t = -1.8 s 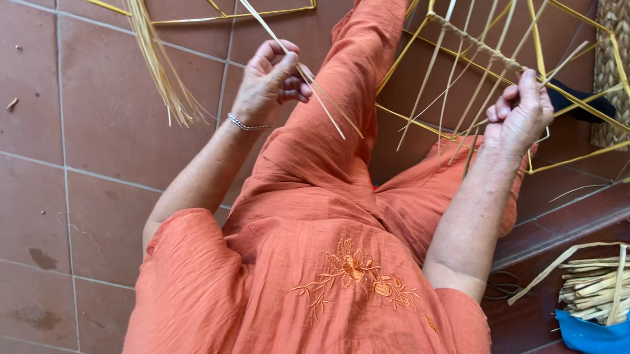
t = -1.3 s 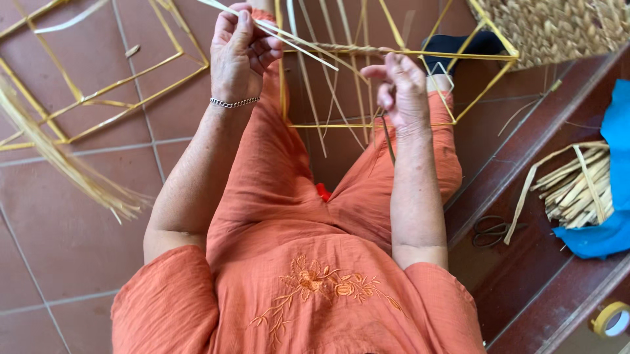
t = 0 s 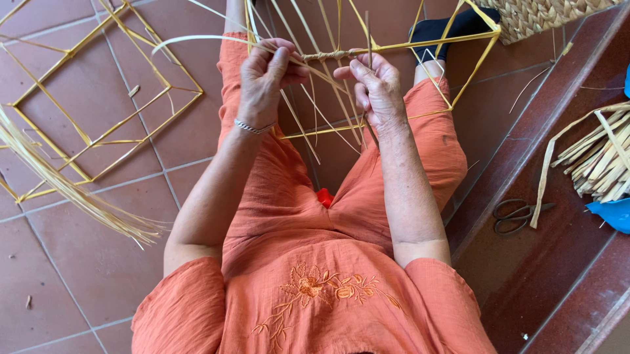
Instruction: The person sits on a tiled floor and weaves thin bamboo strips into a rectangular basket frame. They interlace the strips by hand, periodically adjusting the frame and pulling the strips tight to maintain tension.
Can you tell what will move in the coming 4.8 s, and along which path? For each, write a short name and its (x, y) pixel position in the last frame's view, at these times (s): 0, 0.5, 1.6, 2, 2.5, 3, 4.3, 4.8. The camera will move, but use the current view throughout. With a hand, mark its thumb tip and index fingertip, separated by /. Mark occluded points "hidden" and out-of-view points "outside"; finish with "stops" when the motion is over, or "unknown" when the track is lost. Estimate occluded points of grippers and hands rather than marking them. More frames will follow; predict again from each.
yellow rectangular basket frame with bamboo ribs: (364, 57) (354, 61) (351, 62) (344, 75) (349, 71) (349, 68) (353, 66) (362, 63)
pair of thin pale bamboo strips: (276, 52) (321, 38) (333, 48) (335, 67) (335, 62) (333, 56) (336, 53) (338, 46)
flat brown binding fibre strip: (370, 59) (364, 57) (358, 76) (361, 101) (377, 90) (333, 101) (361, 44) (363, 30)
left hand: (284, 47)/(291, 43) outside (335, 32)/(331, 36) (331, 35)/(324, 50) (332, 54)/(332, 55) (331, 54)/(330, 54) (336, 63)/(342, 57) (345, 60)/(349, 52)
right hand: (354, 64)/(352, 58) (351, 64)/(351, 71) (345, 89)/(347, 94) (349, 115)/(350, 118) (373, 106)/(368, 106) (334, 96)/(330, 97) (370, 32)/(387, 35) unknown

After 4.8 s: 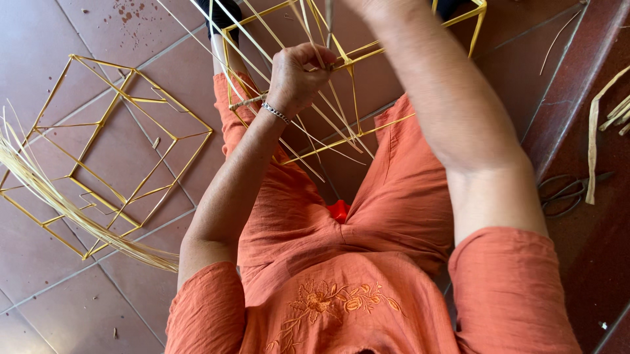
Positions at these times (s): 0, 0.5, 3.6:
pair of thin pale bamboo strips: (319, 57) (326, 57) (321, 70)
flat brown binding fibre strip: (332, 41) (328, 27) (339, 111)
left hand: (329, 68)/(330, 60) (323, 75)/(332, 67) (325, 89)/(327, 60)

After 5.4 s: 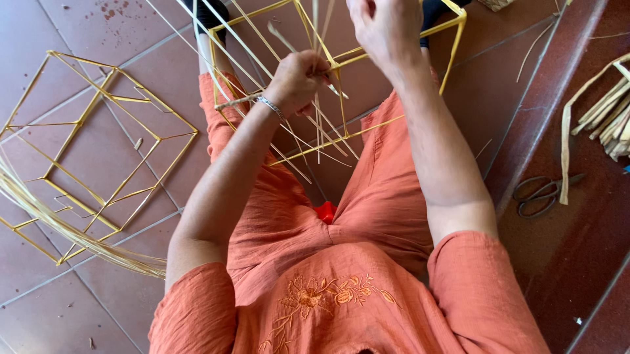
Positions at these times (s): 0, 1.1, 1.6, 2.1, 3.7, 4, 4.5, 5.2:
pair of thin pale bamboo strips: (316, 59) (309, 59) (313, 61) (314, 59) (301, 56) (301, 66) stops
flat brown binding fibre strip: hidden (379, 52) (374, 61) (370, 69) (375, 44) (341, 92) (349, 85) (382, 34)
left hand: (321, 75)/(327, 73) (324, 68)/(312, 57) (327, 73)/(324, 67) (321, 73)/(322, 51) (315, 70)/(330, 59) (321, 75)/(324, 66) (325, 75)/(320, 64) (327, 73)/(335, 63)

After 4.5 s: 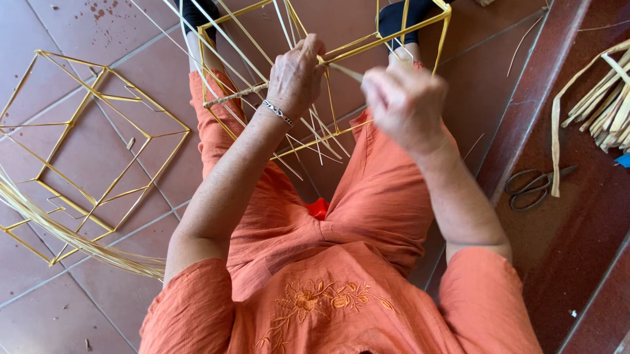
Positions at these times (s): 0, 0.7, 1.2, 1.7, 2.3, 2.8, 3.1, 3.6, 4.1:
pair of thin pale bamboo strips: (298, 59) (297, 55) (291, 58) (291, 62) (289, 56) (288, 49) (287, 57) (301, 63) (296, 64)
flat brown binding fibre strip: (349, 73) (385, 17) (379, 34) (361, 53) (362, 44) (355, 37) (352, 57) (378, 59) (375, 74)
left hand: (322, 64)/(316, 52) (324, 63)/(333, 51) (321, 66)/(328, 60) (322, 64)/(326, 61) (310, 75)/(310, 47) (321, 63)/(333, 45) (324, 56)/(332, 44) (184, 86)/(185, 80) (183, 72)/(183, 63)
right hand: (362, 80)/(369, 80) (363, 58)/(369, 58) (420, 28)/(428, 26) (370, 42)/(369, 45) (383, 42)/(398, 43) outside (351, 66)/(354, 58) (403, 70)/(417, 73) (403, 86)/(412, 87)

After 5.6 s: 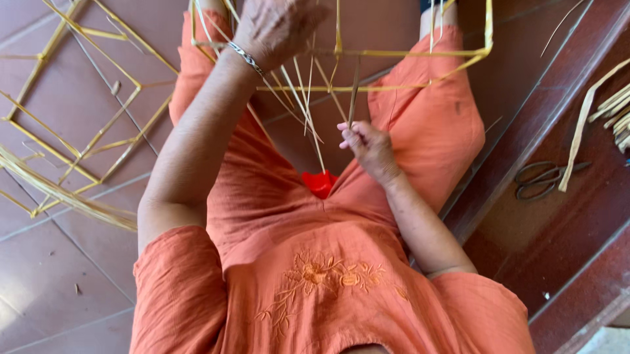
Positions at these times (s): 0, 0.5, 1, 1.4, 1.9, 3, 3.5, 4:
yellow rectangular basket frame with bamboo ribs: (338, 44) (350, 38) outside outside outside (309, 36) (300, 49) (302, 45)
pair of thin pale bamboo strips: (311, 64) (320, 37) outside outside outside (279, 33) (270, 75) (272, 73)
flat brown binding fibre strip: (354, 93) (358, 74) (397, 43) (420, 31) (409, 31) (333, 78) (326, 86) (328, 85)
single thin pale bamboo strip: hidden hidden hidden hidden (48, 164) hidden hidden (323, 81)
left hand: (323, 17)/(311, 7) (310, 81)/(299, 80) (91, 83)/(89, 84) (85, 161)/(82, 160) (53, 183)/(55, 180) unknown
right hand: (345, 130)/(342, 128) (345, 114)/(347, 120) (385, 85)/(390, 88) (407, 78)/(411, 70) (399, 79)/(407, 65) (341, 122)/(344, 123) (336, 128)/(339, 131) (338, 129)/(340, 131)

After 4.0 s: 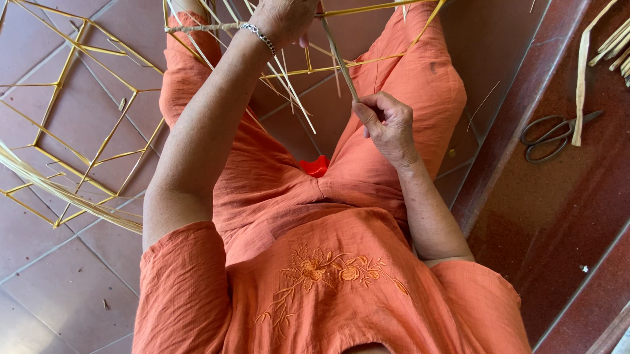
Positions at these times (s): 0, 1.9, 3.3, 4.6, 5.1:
yellow rectangular basket frame with bamboo ribs: (310, 25) (317, 37) (311, 33) stops
pair of thin pale bamboo strips: (283, 57) (286, 51) (272, 43) (279, 39) (279, 37)
flat brown binding fibre strip: (341, 61) outside (324, 48) (369, 4) (358, 34)
single thin pale bamboo strip: (335, 61) (329, 33) (311, 12) (330, 25) (327, 26)
left hand: outside (330, 33)/(337, 30) (318, 19)/(322, 20) (329, 33)/(335, 35) (334, 34)/outside
right hand: (356, 105)/(358, 108) outside (326, 58)/(329, 62) (358, 16)/(364, 20) (374, 37)/(378, 34)

